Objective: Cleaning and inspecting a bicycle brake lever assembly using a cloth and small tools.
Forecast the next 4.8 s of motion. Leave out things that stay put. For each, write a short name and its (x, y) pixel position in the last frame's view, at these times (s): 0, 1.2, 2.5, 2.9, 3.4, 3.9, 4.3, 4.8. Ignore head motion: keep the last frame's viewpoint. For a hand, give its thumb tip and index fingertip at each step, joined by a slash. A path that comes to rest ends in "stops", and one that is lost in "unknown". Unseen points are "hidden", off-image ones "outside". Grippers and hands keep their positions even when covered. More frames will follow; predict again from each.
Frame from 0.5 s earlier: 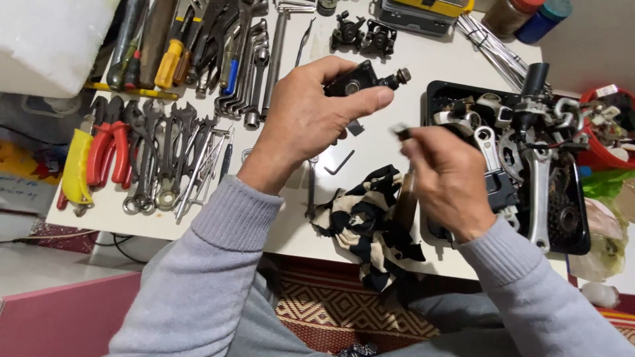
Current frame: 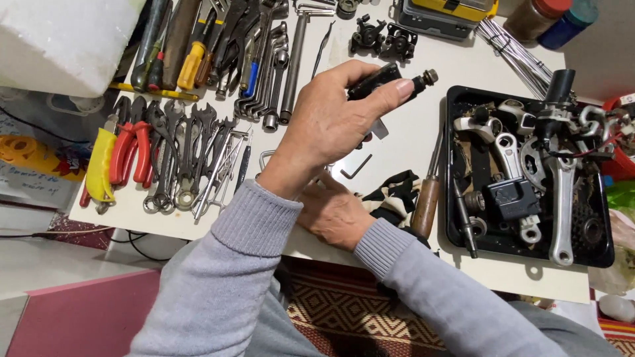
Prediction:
black brake lever assembly with silver lever: (379, 87) (391, 107) (435, 151) (449, 163) (436, 149) (450, 157) (454, 158) (443, 157)
black and cream striped cloth: (395, 203) (377, 220) (457, 210) (465, 217) (464, 200) (448, 225) (453, 221) (464, 214)
left hand: (408, 84)/(391, 74) (425, 106)/(405, 96) (471, 166)/(464, 142) (458, 181)/(483, 144) (473, 162)/(458, 137) (473, 179)/(471, 138) (466, 178)/(474, 137) (473, 168)/(456, 157)
right hand: (301, 213)/(283, 204) (366, 243)/(373, 204) (542, 145)/(510, 159) (498, 143)/(478, 156) (487, 166)/(484, 146) (510, 154)/(495, 164) (511, 156)/(496, 167) (508, 178)/(508, 181)

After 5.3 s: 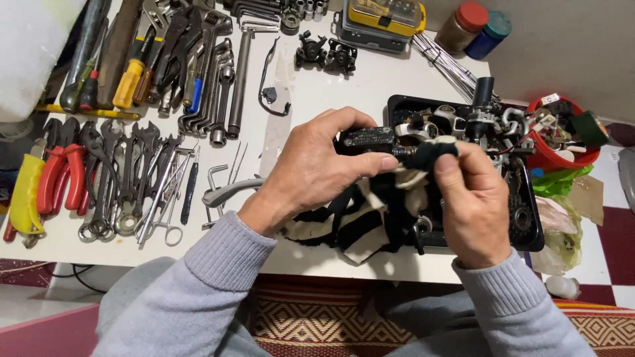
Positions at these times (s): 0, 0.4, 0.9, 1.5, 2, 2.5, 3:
black brake lever assembly with silver lever: (363, 142) (382, 163) (316, 90) (344, 119) (355, 118) (358, 130) (360, 127)
black and cream striped cloth: (369, 213) (386, 222) (341, 232) (332, 232) stops
left hand: (391, 161)/(377, 139) (395, 181)/(392, 139) (341, 85)/(333, 84) (362, 131)/(339, 90) (372, 131)/(347, 84) (350, 104)/(342, 100) (342, 105)/(345, 99)
right hand: (443, 159)/(432, 158) (425, 162)/(426, 166) (362, 202)/(361, 196) (339, 208)/(336, 162) (349, 203)/(341, 172) (363, 200)/(354, 168) (383, 189)/(368, 158)

